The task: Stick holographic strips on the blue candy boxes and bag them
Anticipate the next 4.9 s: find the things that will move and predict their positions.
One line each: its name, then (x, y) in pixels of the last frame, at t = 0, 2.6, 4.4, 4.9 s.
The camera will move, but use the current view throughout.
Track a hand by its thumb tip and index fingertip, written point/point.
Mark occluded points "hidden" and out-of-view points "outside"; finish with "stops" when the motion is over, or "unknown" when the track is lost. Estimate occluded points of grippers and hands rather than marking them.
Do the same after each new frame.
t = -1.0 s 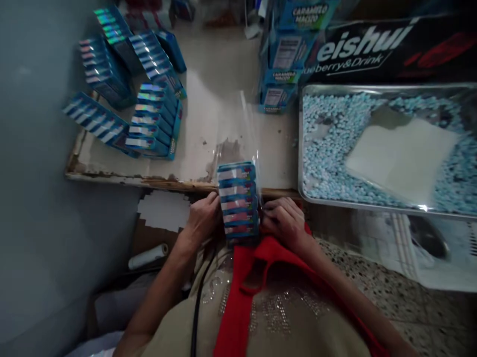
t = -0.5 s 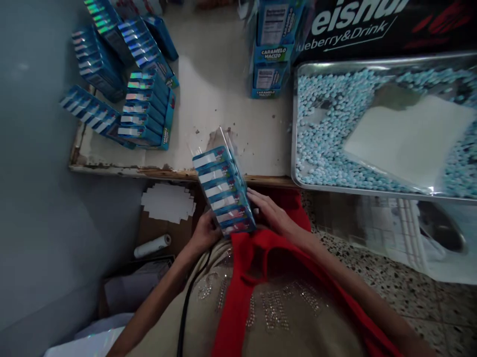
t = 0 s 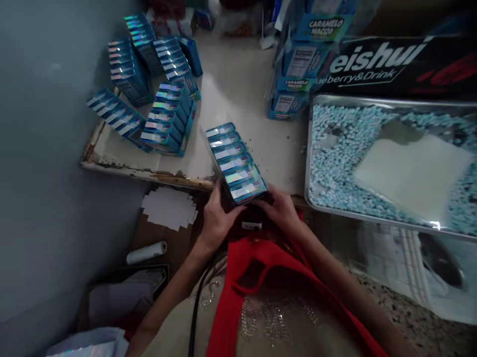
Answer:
bagged pack of blue candy boxes: (235, 164) (260, 69) stops
pack of blue candy boxes: (169, 119) hidden (237, 175) (246, 200)
clear plastic bag: hidden (420, 156) (366, 181) (346, 164)
right hand: (254, 201)/(253, 182) (392, 175)/(381, 170) (423, 176)/(417, 202) (312, 122)/(318, 130)

